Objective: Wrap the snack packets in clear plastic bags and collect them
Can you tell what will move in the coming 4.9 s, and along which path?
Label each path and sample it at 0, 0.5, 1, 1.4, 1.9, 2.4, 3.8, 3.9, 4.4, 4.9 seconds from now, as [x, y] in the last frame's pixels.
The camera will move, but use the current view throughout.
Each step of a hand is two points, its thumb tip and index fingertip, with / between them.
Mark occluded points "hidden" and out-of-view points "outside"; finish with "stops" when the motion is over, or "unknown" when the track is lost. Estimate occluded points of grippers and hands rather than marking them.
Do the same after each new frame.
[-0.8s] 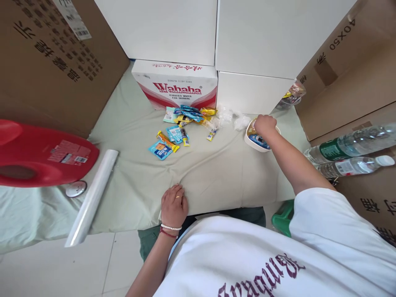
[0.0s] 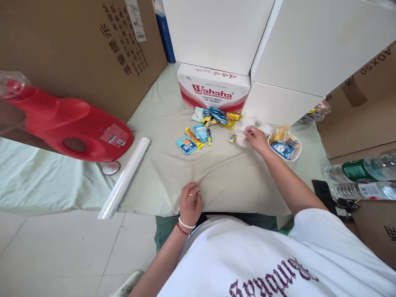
clear plastic wrap sheet: [242, 136] [233, 174] [235, 178] [233, 178] [233, 183] [230, 184] [229, 181] [232, 178] [233, 181] [232, 182]
left hand: [198, 192]/[201, 190] [235, 181]/[224, 181] [221, 175]/[217, 176] [229, 178]/[227, 180] [219, 172]/[218, 180] [226, 177]/[219, 178] [212, 182]/[213, 169] [213, 183]/[211, 167] [216, 184]/[211, 167] [215, 187]/[209, 168]
right hand: [245, 133]/[242, 133] [236, 173]/[235, 174] [241, 175]/[241, 176] [235, 183]/[233, 174] [244, 177]/[242, 176] [241, 184]/[240, 179] [248, 165]/[249, 167] [257, 160]/[257, 163] [262, 177]/[263, 176] [255, 219]/[245, 212]

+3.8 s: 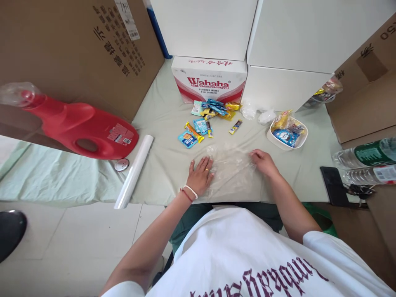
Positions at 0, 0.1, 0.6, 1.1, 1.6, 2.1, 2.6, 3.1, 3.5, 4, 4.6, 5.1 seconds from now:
golden yellow snack packet: [229, 115] [229, 115] [229, 115] [229, 115] [229, 115] [229, 115] [229, 115] [231, 117] [229, 168] [244, 154] [220, 167] [226, 168]
left hand: [213, 173]/[214, 160] [215, 174]/[213, 159] [218, 175]/[213, 159] [217, 177]/[211, 160] [215, 175]/[207, 159] [213, 170]/[214, 159] [210, 173]/[208, 157] [211, 172]/[209, 157] [211, 172]/[209, 157] [211, 171]/[207, 156] [211, 171]/[207, 156] [205, 170]/[206, 158]
right hand: [249, 154]/[250, 157] [258, 149]/[258, 152] [264, 166]/[266, 165] [258, 207]/[248, 200] [241, 159]/[238, 152] [235, 185]/[228, 177] [246, 138]/[242, 138] [237, 114]/[239, 117] [234, 160]/[237, 166] [247, 158]/[245, 154] [225, 172]/[218, 162] [231, 176]/[225, 165]

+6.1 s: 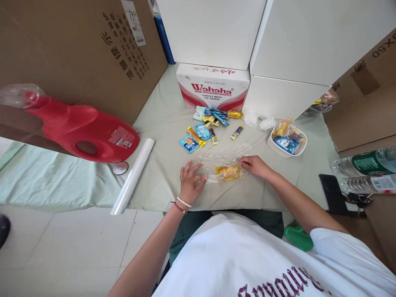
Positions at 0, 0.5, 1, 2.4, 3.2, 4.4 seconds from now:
left hand: [206, 178]/[204, 180] [220, 185]/[227, 176] [216, 162]/[214, 165] [224, 177]/[230, 168] [195, 169]/[195, 168] [231, 181]/[235, 176]
right hand: [240, 163]/[238, 167] [230, 152]/[229, 140] [230, 154]/[228, 156] [232, 153]/[229, 156] [228, 176]/[221, 174] [232, 192]/[226, 189]

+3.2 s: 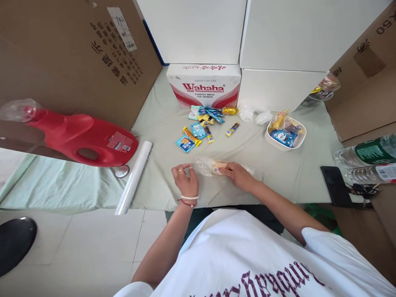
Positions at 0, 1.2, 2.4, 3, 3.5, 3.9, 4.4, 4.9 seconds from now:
clear plastic wrap sheet: [217, 167] [227, 168] [225, 159] [290, 128] [277, 117] [274, 122] [281, 126] [288, 130]
golden yellow snack packet: [220, 167] [224, 167] [225, 160] [290, 129] [276, 118] [274, 122] [281, 126] [288, 131]
left hand: [191, 168]/[191, 168] [227, 178]/[231, 173] [199, 185]/[203, 183] [199, 183]/[201, 179] stops
right hand: [224, 173]/[218, 172] [229, 189]/[223, 186] [227, 167]/[223, 158] [294, 128]/[293, 123] [275, 115]/[286, 106] [277, 121]/[282, 121] [269, 111]/[273, 113] [261, 108]/[262, 110]

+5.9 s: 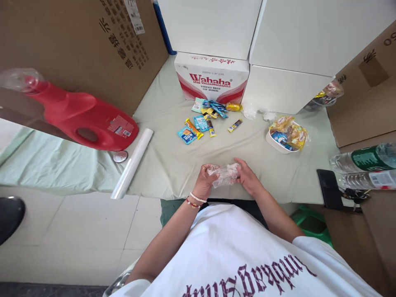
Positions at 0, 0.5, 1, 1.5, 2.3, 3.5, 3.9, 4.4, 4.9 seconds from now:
clear plastic wrap sheet: [225, 175] [225, 180] [226, 172] [224, 176] [228, 167] [243, 167] [239, 171] [226, 166] [227, 170]
left hand: [220, 174]/[213, 167] [211, 179]/[208, 181] [200, 177]/[194, 176] [207, 160]/[209, 157] [207, 160]/[206, 163] [217, 166]/[217, 168] [234, 168]/[233, 168] [197, 156]/[193, 154] [209, 174]/[218, 173]
right hand: [234, 168]/[232, 161] [244, 168]/[244, 167] [255, 170]/[256, 170] [231, 175]/[224, 167] [256, 163]/[252, 161] [233, 149]/[233, 151] [230, 153]/[231, 155] [226, 155]/[230, 155] [228, 151]/[231, 154]

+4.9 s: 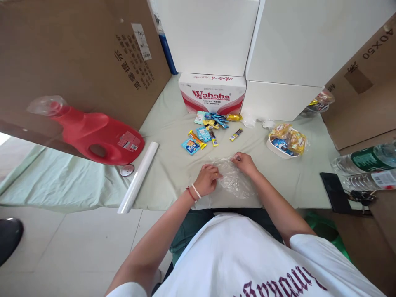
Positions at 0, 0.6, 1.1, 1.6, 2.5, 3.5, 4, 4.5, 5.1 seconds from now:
clear plastic wrap sheet: [232, 178] [228, 182] [228, 176] [226, 181] [231, 178] [230, 179] [230, 180] [227, 187] hidden
yellow and black snack packet: [211, 125] [211, 125] [211, 125] [211, 125] hidden [211, 122] [247, 130] [220, 177] [233, 169]
left hand: [214, 183]/[223, 181] [214, 176]/[216, 172] [213, 178]/[208, 165] [211, 178]/[208, 164] [211, 178]/[209, 163] [210, 177]/[209, 164] stops
right hand: [232, 159]/[234, 162] [224, 159]/[225, 160] [252, 142]/[251, 145] [250, 190]/[245, 181] unknown

